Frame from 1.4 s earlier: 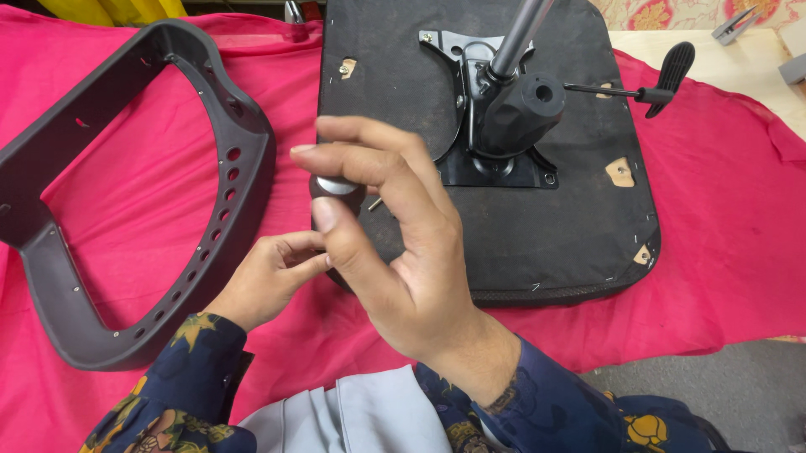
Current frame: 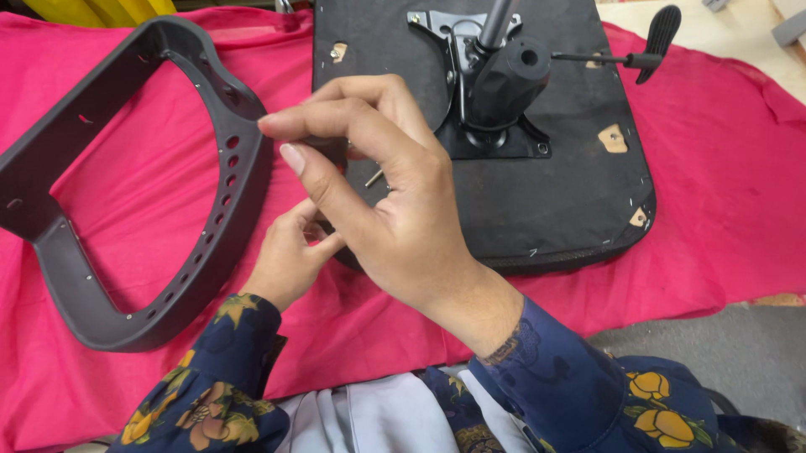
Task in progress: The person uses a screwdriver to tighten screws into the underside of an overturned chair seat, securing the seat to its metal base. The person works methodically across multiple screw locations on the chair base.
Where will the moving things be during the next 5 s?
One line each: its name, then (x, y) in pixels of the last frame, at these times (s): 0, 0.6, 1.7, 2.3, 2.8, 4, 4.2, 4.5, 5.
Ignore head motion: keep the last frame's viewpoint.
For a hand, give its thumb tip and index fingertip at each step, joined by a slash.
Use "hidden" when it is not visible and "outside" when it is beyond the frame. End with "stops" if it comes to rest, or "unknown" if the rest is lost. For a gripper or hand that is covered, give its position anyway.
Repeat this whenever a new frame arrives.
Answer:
screwdriver with black and red handle: (327, 161) (328, 181) (322, 149) (409, 158) (451, 199) (485, 192) (483, 192) (457, 164) (381, 117)
metal screw: hidden (337, 228) (335, 219) (337, 216) (422, 203) (445, 172) stops
small pile of metal screws: hidden hidden hidden (393, 174) (393, 174) (403, 164) (409, 165) (417, 167) (402, 163)
left hand: (347, 233)/(344, 214) (342, 223)/(331, 204) (344, 227)/(330, 221) (356, 220)/(330, 220) (431, 209)/(429, 195) (453, 189)/(378, 135) (458, 185)/(392, 134) (442, 186)/(387, 130) (313, 129)/(309, 122)
right hand: (297, 154)/(283, 121) (304, 192)/(292, 164) (284, 154)/(288, 75) (492, 145)/(490, 133) (460, 252)/(460, 189) (497, 237)/(483, 197) (493, 230)/(482, 196) (465, 202)/(462, 164) (384, 116)/(393, 70)

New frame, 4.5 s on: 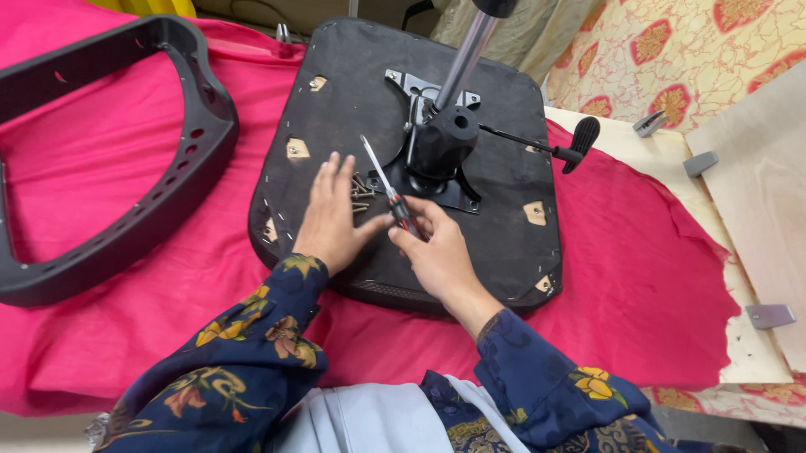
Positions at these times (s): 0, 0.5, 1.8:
screwdriver with black and red handle: (394, 199) (330, 139) (301, 93)
left hand: (382, 218)/(343, 158) (280, 143)/(278, 137) (294, 153)/(289, 146)
right hand: (393, 232)/(399, 201) (332, 138)/(348, 105) (284, 43)/(309, 24)

